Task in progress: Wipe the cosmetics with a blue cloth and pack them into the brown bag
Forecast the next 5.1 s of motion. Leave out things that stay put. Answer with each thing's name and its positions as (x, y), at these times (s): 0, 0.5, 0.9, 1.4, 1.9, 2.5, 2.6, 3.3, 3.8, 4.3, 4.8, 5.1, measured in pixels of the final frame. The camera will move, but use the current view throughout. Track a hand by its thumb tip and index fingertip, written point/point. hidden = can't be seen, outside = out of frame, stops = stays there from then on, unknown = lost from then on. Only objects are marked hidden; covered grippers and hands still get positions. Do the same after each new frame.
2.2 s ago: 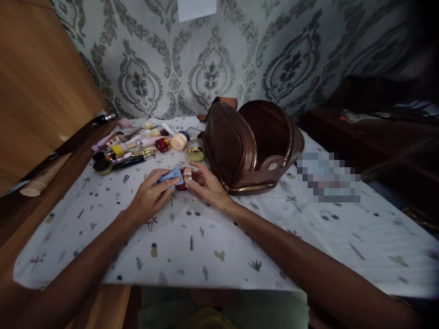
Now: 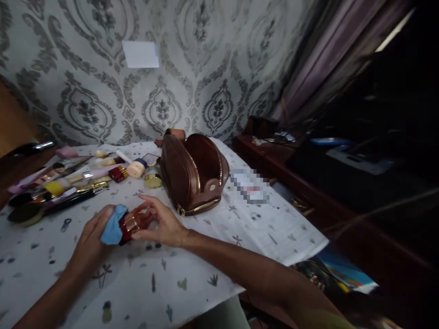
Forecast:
blue cloth: (113, 227) (116, 225) (123, 224) (131, 223) (123, 217) (123, 219) (124, 217) (124, 219) (124, 218) (123, 219) (122, 218) (125, 222)
red jar with rose-gold lid: (132, 224) (129, 233) (143, 222) (145, 227) (139, 226) (138, 226) (141, 224) stops
left hand: (114, 206)/(123, 216) (135, 209)/(130, 210) unknown
right hand: (128, 243)/(137, 195) (129, 264)/(133, 218) (133, 245)/(139, 212) (133, 246)/(135, 224) (132, 247)/(132, 220) (132, 244)/(133, 216) (132, 241)/(134, 217) (133, 244)/(135, 218) (132, 245)/(134, 216) (131, 246)/(134, 217) (132, 246)/(136, 221) (134, 247)/(132, 217)

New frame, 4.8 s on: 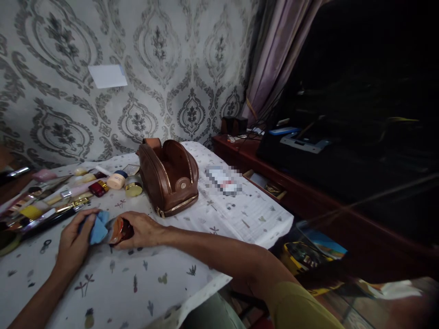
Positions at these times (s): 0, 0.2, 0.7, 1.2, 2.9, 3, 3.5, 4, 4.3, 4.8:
blue cloth: (99, 228) (101, 230) (101, 228) (87, 231) stops
red jar with rose-gold lid: (121, 230) (120, 230) (115, 235) (150, 149) hidden (156, 162) (155, 164) hidden hidden hidden
left hand: (99, 215)/(101, 214) (106, 217)/(107, 222) (96, 218)/(99, 220) (137, 179)/(146, 165) (144, 187)/(152, 170) (144, 186)/(152, 170) (147, 187)/(151, 174) (145, 189)/(148, 167) (124, 205)/(126, 189) (121, 194)/(123, 179)
right hand: (111, 253)/(114, 229) (114, 254)/(111, 226) (111, 260)/(110, 231) (142, 160)/(149, 145) unknown

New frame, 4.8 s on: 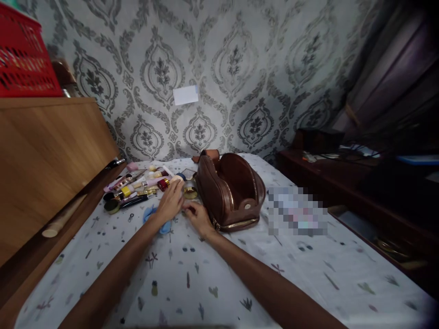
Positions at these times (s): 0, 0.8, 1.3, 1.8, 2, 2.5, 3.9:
blue cloth: (154, 218) (154, 218) (154, 218) (154, 218) (154, 218) (154, 218) (174, 202)
small red jar with gold lid: (163, 184) (163, 184) (163, 184) (168, 186) (172, 191) (176, 204) (176, 212)
left hand: (182, 196)/(185, 183) (180, 198)/(176, 186) (170, 187)/(171, 183) (169, 181)/(168, 178) (174, 186)/(173, 185) (178, 199)/(175, 201) (170, 203)/(175, 196)
right hand: (187, 211)/(181, 210) (187, 212)/(183, 203) (183, 216)/(176, 203) (182, 216)/(175, 208) (182, 215)/(177, 209) (180, 213)/(178, 201) (174, 222)/(174, 206)

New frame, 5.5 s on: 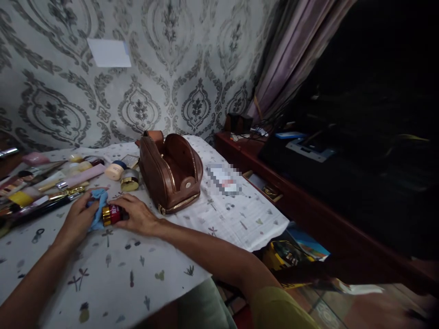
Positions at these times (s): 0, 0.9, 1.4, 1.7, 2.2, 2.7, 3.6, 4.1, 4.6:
blue cloth: (97, 207) (112, 203) (101, 203) (96, 209) (104, 198) (101, 199) (92, 202) (99, 204) (94, 209)
small red jar with gold lid: (112, 215) (128, 203) (118, 205) (116, 208) (124, 202) (118, 203) (114, 204) (110, 207) (115, 207)
left hand: (107, 195)/(106, 194) (119, 205)/(118, 199) (110, 203)/(109, 202) (107, 197)/(110, 200) (115, 202)/(117, 192) (115, 203)/(115, 201) (97, 207)/(104, 198) (117, 218)/(117, 199) unknown
right hand: (110, 227)/(104, 205) (110, 216)/(115, 202) (114, 210)/(117, 193) (111, 217)/(112, 198) (113, 209)/(119, 197) (118, 199)/(119, 199) (115, 203)/(120, 195) (110, 209)/(117, 199) (112, 208)/(118, 197)

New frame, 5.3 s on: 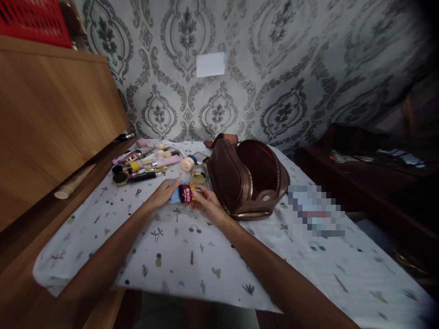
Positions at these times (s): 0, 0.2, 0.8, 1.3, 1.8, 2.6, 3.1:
left hand: (182, 179)/(180, 192) (179, 175)/(177, 193) (182, 173)/(184, 190) (186, 179)/(183, 194) (188, 185)/(187, 190) (178, 172)/(177, 193) (185, 177)/(181, 189)
right hand: (192, 192)/(189, 188) (194, 189)/(190, 189) (189, 194)/(195, 183) (189, 198)/(190, 184) (187, 197)/(195, 183) stops

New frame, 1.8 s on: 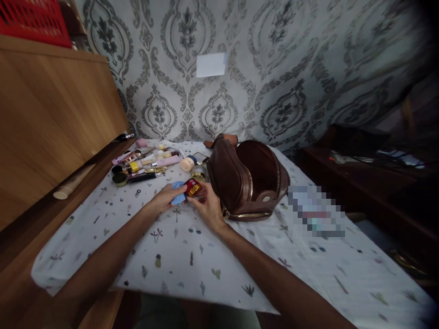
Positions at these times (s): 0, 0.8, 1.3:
left hand: (188, 185)/(187, 191) (178, 172)/(176, 193) (185, 177)/(181, 189)

